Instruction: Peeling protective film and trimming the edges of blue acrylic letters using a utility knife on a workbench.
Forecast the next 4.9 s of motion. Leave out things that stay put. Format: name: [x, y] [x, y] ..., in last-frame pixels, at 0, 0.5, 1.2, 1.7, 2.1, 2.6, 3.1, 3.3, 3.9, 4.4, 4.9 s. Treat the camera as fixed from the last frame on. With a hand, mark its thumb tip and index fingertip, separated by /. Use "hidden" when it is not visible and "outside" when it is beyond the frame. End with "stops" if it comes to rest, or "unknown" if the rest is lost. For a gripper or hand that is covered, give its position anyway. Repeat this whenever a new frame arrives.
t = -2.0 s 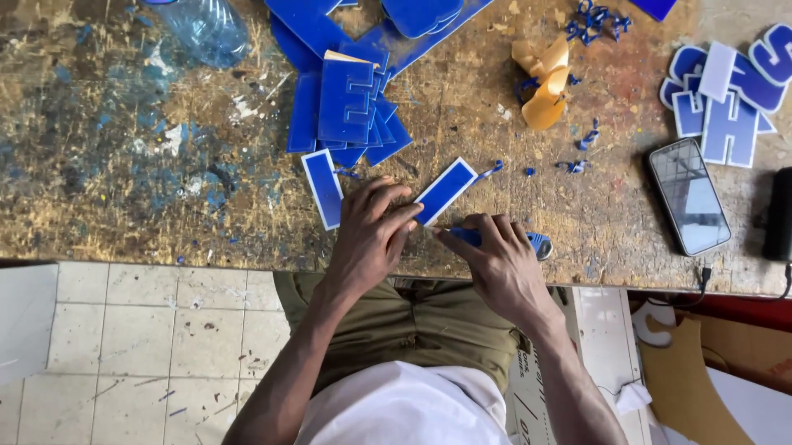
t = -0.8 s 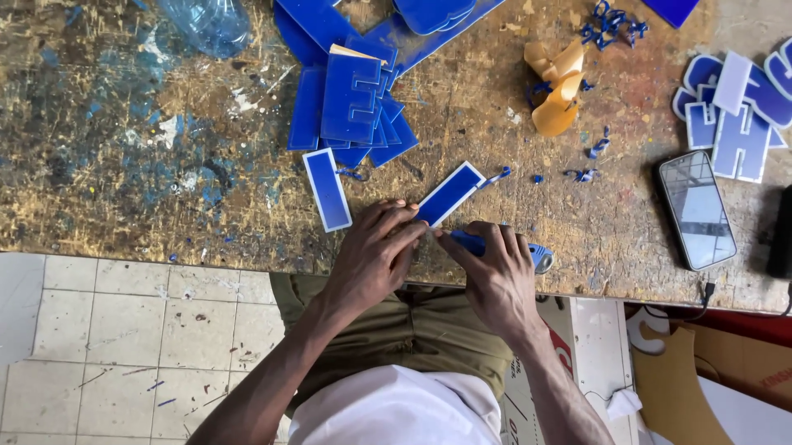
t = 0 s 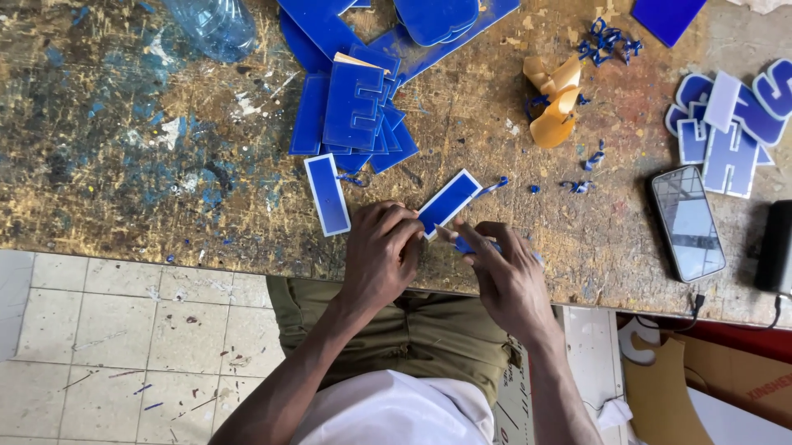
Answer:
blue acrylic letter I with white border: [448, 203] [445, 199] [448, 215] [451, 227] [451, 227] [444, 206] stops
blue utility knife: [485, 248] [457, 230] [553, 232] [540, 238] [516, 239] [502, 252] [493, 245] [493, 245] [494, 243] [496, 249] [494, 251]
left hand: [420, 231]/[421, 236] [410, 226]/[418, 227] [468, 193]/[496, 189] [495, 182]/[491, 184] [464, 178]/[491, 182] [410, 241]/[427, 241] [415, 233]/[423, 236] [416, 236]/[423, 237] [414, 260]/[424, 244] [417, 242]/[428, 238] [412, 245]/[419, 244]
right hand: [471, 257]/[454, 225] [450, 239]/[454, 198] [549, 232]/[559, 204] [528, 240]/[552, 216] [509, 244]/[516, 217] [476, 267]/[450, 260] [468, 259]/[443, 253] [467, 258]/[445, 254] [460, 260]/[437, 251] [468, 262]/[446, 253] [463, 260]/[442, 255]

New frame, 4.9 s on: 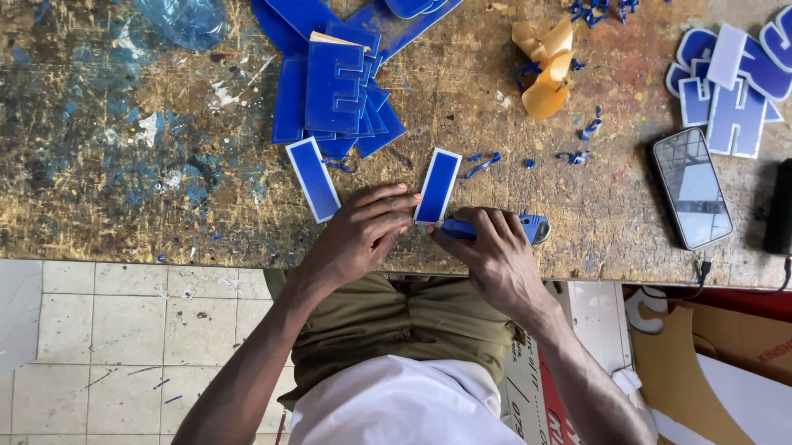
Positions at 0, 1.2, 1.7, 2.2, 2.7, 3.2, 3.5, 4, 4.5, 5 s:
blue acrylic letter I with white border: [437, 187] [438, 187] [440, 194] [444, 194] [454, 197] [501, 213] stops
blue utility knife: [490, 229] [483, 219] [492, 223] [494, 225] [506, 231] [552, 226] stops
left hand: [406, 227]/[413, 226] [405, 239]/[417, 228] [411, 228]/[421, 218] [405, 220]/[408, 231] [410, 212]/[418, 221] [493, 173]/[502, 168] [497, 165]/[505, 156] [483, 165]/[502, 161] [485, 161]/[503, 159] [496, 160]/[512, 146]
right hand: [459, 240]/[437, 236] [450, 236]/[424, 231] [477, 234]/[444, 223] [467, 235]/[445, 227] [496, 243]/[466, 225] [533, 232]/[524, 202] [529, 235]/[523, 203] [531, 235]/[523, 204] [532, 228]/[524, 206] [531, 227]/[524, 206]

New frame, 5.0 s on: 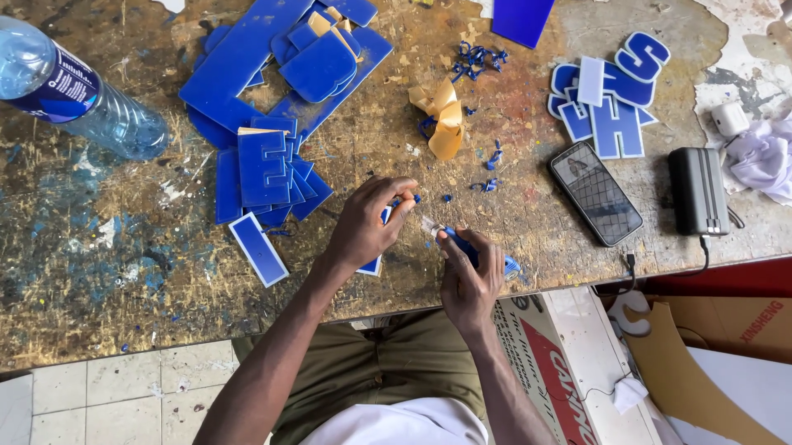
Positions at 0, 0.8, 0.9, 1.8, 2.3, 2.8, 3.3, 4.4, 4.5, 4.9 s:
blue acrylic letter I with white border: [377, 245] [370, 232] [370, 233] [267, 245] [255, 262] [275, 276] [319, 263] [217, 255] [225, 263] [304, 253]
blue utility knife: [470, 248] [471, 251] [471, 252] [348, 291] [336, 295] [372, 285] [397, 284] [416, 241] [384, 267] [384, 262]
tan protective backing paper: hidden hidden hidden [301, 226] [312, 243] [342, 246] [367, 262] [386, 222] [330, 220] [371, 215]
left hand: [408, 201]/[416, 187] [395, 236]/[373, 210] [391, 249]/[368, 213] [297, 233]/[288, 204] [307, 253]/[309, 229] [317, 259]/[339, 241] [344, 268]/[366, 243] [292, 254]/[285, 207] [308, 257]/[295, 202] [363, 267]/[343, 203]
right hand: [455, 253]/[440, 236] [456, 252]/[443, 236] [455, 254]/[445, 237] [336, 290]/[322, 265] [305, 296]/[310, 293] [342, 293]/[349, 288] [376, 274]/[379, 274] [394, 237]/[397, 212] [355, 252]/[354, 224] [386, 248]/[361, 234]

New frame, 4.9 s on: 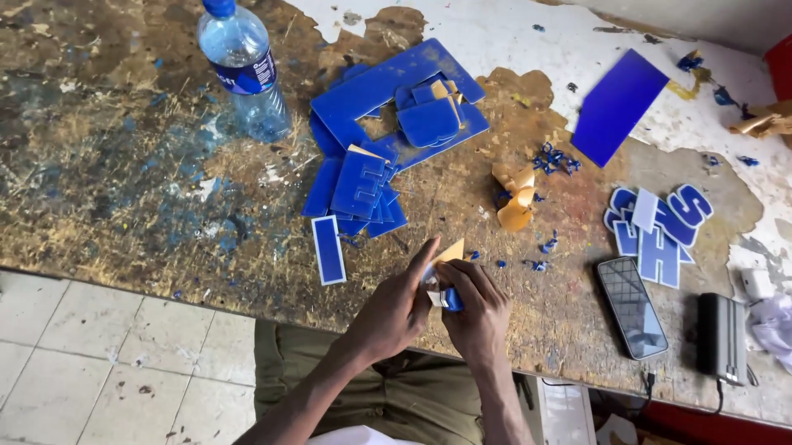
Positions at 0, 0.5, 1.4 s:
blue acrylic letter I with white border: [442, 261] [415, 270] [366, 255]
blue utility knife: [448, 298] [457, 293] [521, 275]
tan protective backing paper: [450, 253] [443, 252] [483, 258]
left hand: [431, 295]/[437, 235] [403, 285]/[420, 259] [350, 268]/[354, 249]
right hand: [452, 287]/[438, 266] [439, 274]/[435, 267] [513, 264]/[507, 251]

